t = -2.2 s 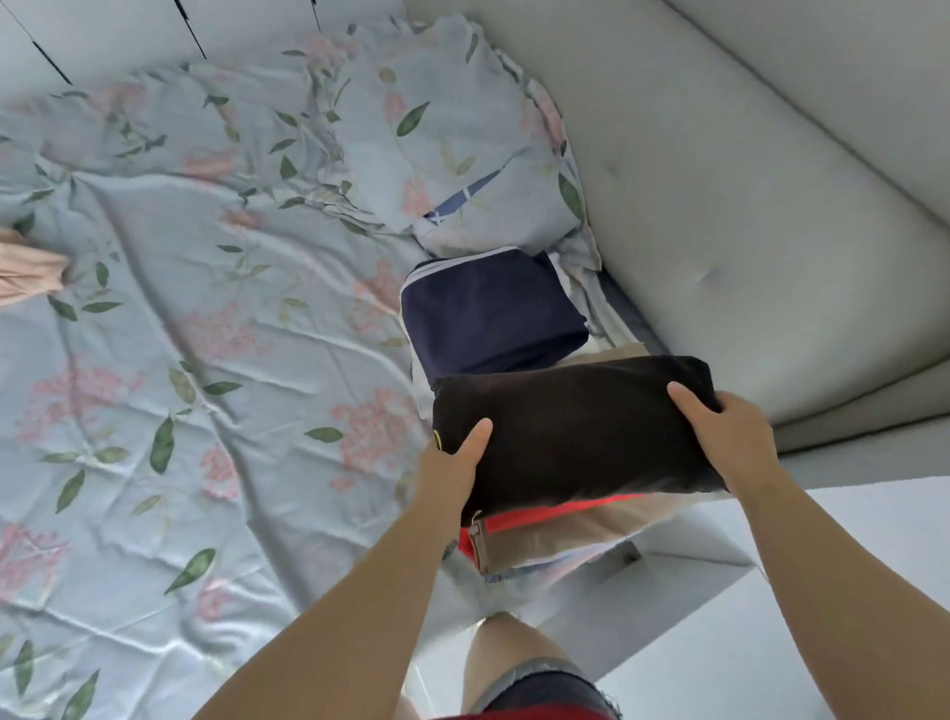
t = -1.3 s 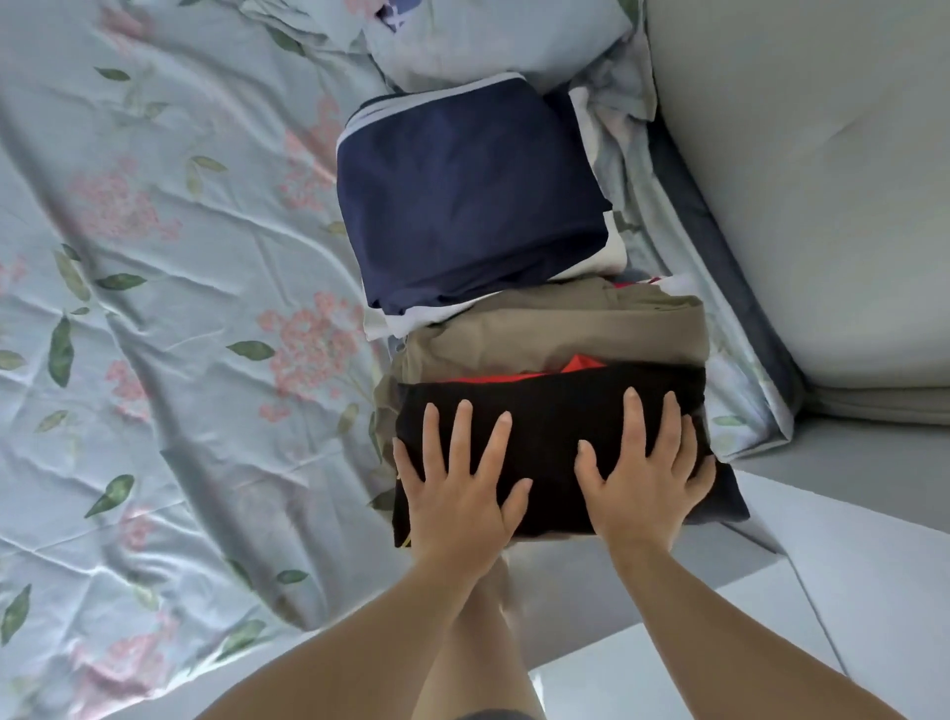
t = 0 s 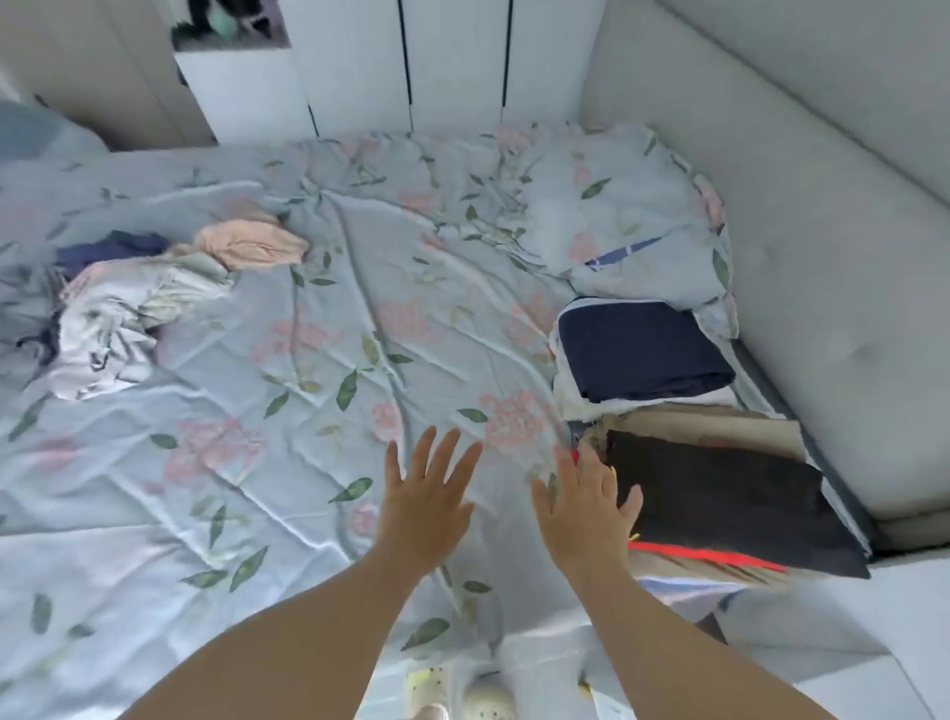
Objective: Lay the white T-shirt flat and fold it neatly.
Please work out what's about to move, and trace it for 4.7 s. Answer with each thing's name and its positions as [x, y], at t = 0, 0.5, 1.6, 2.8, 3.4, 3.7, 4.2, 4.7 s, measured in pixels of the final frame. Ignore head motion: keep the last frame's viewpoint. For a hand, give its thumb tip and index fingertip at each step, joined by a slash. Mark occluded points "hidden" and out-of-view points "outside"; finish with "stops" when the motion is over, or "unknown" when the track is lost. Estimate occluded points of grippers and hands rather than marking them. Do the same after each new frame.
white T-shirt: [126, 315] [126, 315] [126, 315] [46, 331] outside outside outside [13, 356]
left hand: [468, 534]/[467, 463] [230, 488]/[212, 426] outside [20, 406]/[27, 407] outside outside outside outside
right hand: [537, 475]/[558, 438] [298, 467]/[319, 422] [80, 408]/[100, 377] [97, 401]/[116, 372] outside outside outside outside

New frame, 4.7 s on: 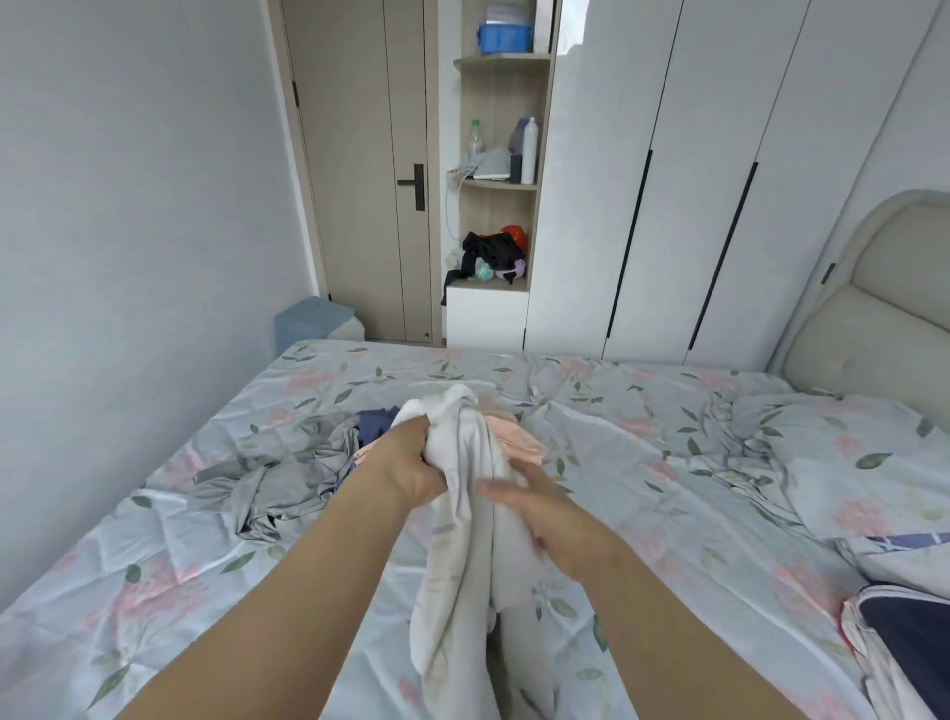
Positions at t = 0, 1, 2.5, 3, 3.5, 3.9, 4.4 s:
white T-shirt: [475, 549] [464, 557] [498, 556] [483, 560] [506, 590] [464, 581] [497, 605]
left hand: [447, 413]/[465, 422] [426, 434]/[432, 434] [483, 426]/[471, 387] [439, 411]/[447, 413] [505, 511]/[499, 508] [440, 445]/[463, 453] [497, 496]/[495, 502]
right hand: [472, 483]/[489, 469] [509, 483]/[515, 466] [509, 390]/[498, 408] [519, 565]/[513, 556] [507, 443]/[504, 453] [526, 543]/[529, 551] [520, 460]/[515, 473]

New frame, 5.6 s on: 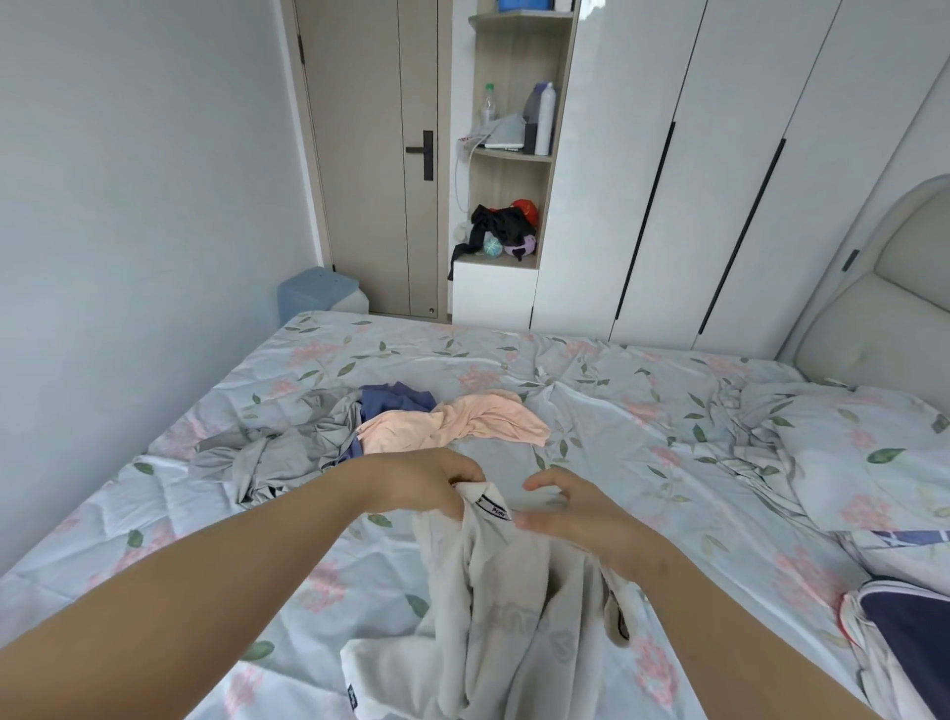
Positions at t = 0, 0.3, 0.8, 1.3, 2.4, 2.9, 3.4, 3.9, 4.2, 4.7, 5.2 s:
white T-shirt: [505, 616] [477, 611] [484, 596] [490, 587] outside [598, 687] [562, 654] [571, 660] [564, 651] stops
left hand: [466, 521]/[482, 508] [450, 530]/[465, 505] [379, 442]/[385, 445] [407, 444]/[380, 441] [114, 367]/[110, 448] [499, 463]/[485, 481] [479, 569]/[451, 542] [471, 579]/[463, 566] [457, 563]/[451, 568] [484, 559]/[487, 531] [555, 597]/[533, 540]
right hand: [507, 517]/[515, 489] [550, 536]/[528, 515] [601, 506]/[593, 516] [618, 464]/[608, 488] outside [724, 549]/[732, 542] [595, 565]/[617, 540] [525, 616]/[539, 595] [523, 626]/[539, 596] [524, 629]/[535, 596] [613, 555]/[622, 546]

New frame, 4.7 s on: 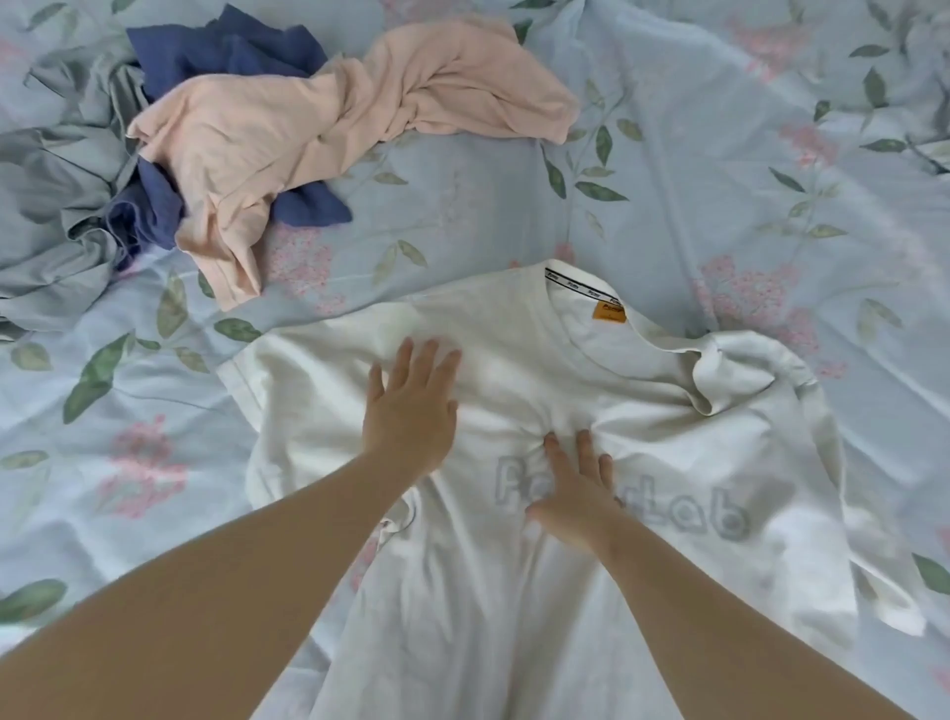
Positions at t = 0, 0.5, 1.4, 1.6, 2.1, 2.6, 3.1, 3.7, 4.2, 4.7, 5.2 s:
white T-shirt: [594, 534] [601, 526] [611, 543] [604, 551] [605, 557] [618, 546] [630, 562] [622, 569] [591, 560] [587, 555] [607, 570]
left hand: [449, 390]/[451, 335] [578, 430]/[543, 343] [575, 425]/[532, 357] [565, 433]/[529, 371] [560, 434]/[526, 370] [612, 437]/[580, 378] [629, 476]/[602, 415] [357, 499]/[327, 455] [267, 380]/[279, 416] [285, 440]/[271, 436] [276, 447]/[261, 388]
right hand: [526, 495]/[544, 429] [696, 359]/[711, 338] [862, 482]/[886, 500] [735, 505]/[750, 470] [828, 492]/[836, 506] [928, 573]/outside outside [505, 518]/[507, 452] [480, 522]/[500, 455] [477, 525]/[501, 455] [490, 538]/[499, 456]

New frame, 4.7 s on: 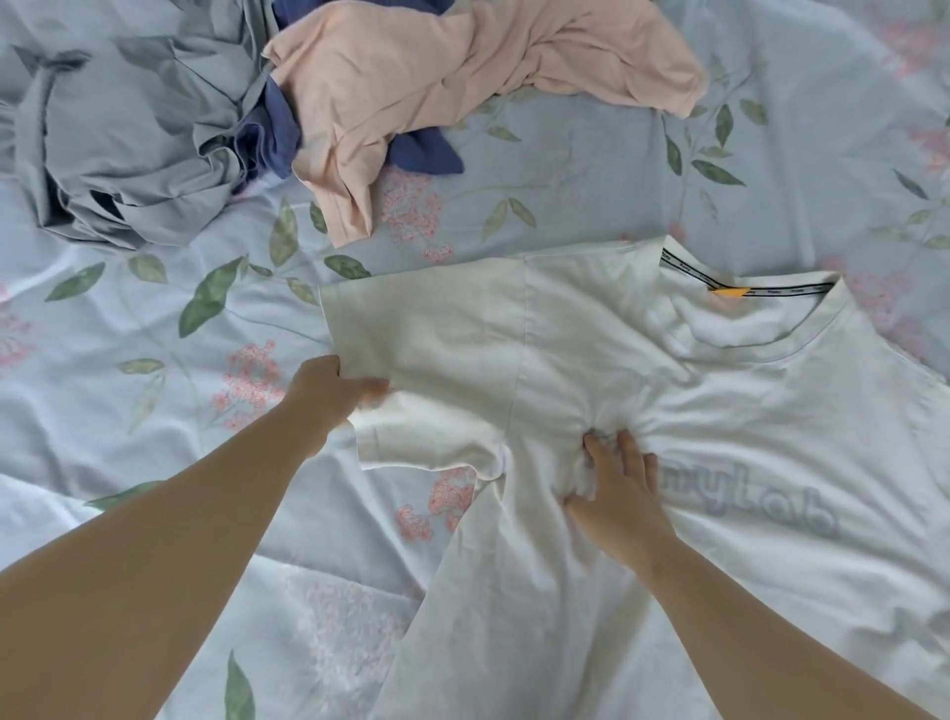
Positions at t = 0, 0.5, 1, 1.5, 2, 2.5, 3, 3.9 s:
white T-shirt: [683, 527] [699, 543] [732, 580] [716, 578] [707, 583] [724, 580] [717, 573] [699, 543]
left hand: [387, 380]/[375, 375] [382, 386]/[368, 327] [655, 415]/[611, 379] [498, 479]/[493, 437] [707, 537]/[701, 461] [735, 544]/[731, 465] [712, 430]/[712, 438] [758, 393]/[748, 369]
right hand: [563, 487]/[588, 424] [576, 501]/[587, 424] [724, 502]/[735, 466] [642, 483]/[641, 487] [848, 577]/[833, 569] outside [840, 558]/[843, 506] [914, 378]/[905, 385]

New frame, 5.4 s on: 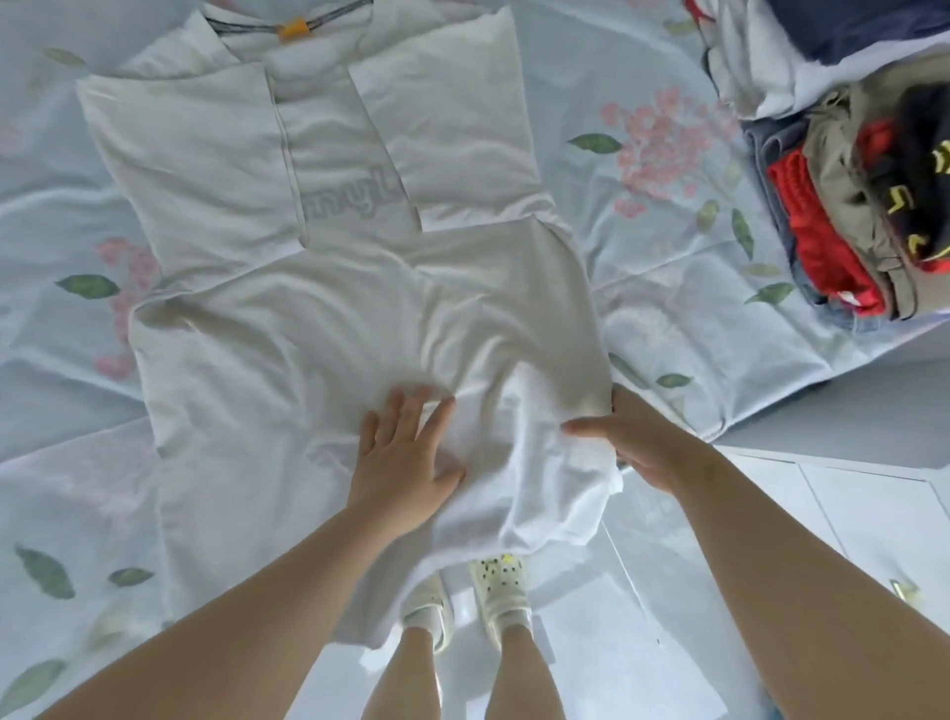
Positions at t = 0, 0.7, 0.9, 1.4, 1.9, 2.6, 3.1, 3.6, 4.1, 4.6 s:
white T-shirt: [371, 319] [391, 344] [393, 340] [396, 345] [395, 344] [405, 350] [404, 323] [383, 328] [346, 358] [359, 356]
left hand: [459, 457]/[446, 386] [506, 555]/[522, 511] [517, 505]/[513, 497] [513, 476]/[499, 499] [533, 498]/[519, 510] [530, 496]/[516, 523] [494, 530]/[487, 511] [237, 605]/[173, 573] [231, 662]/[223, 621] [248, 674]/[237, 651]
right hand: [555, 431]/[557, 398] [652, 477]/[648, 477] [673, 500]/[678, 490] [539, 546]/[599, 455] [653, 517]/[644, 513] [654, 532]/[640, 504] [723, 547]/[682, 509] [453, 548]/[437, 517] [405, 556]/[407, 522] [419, 553]/[418, 518]

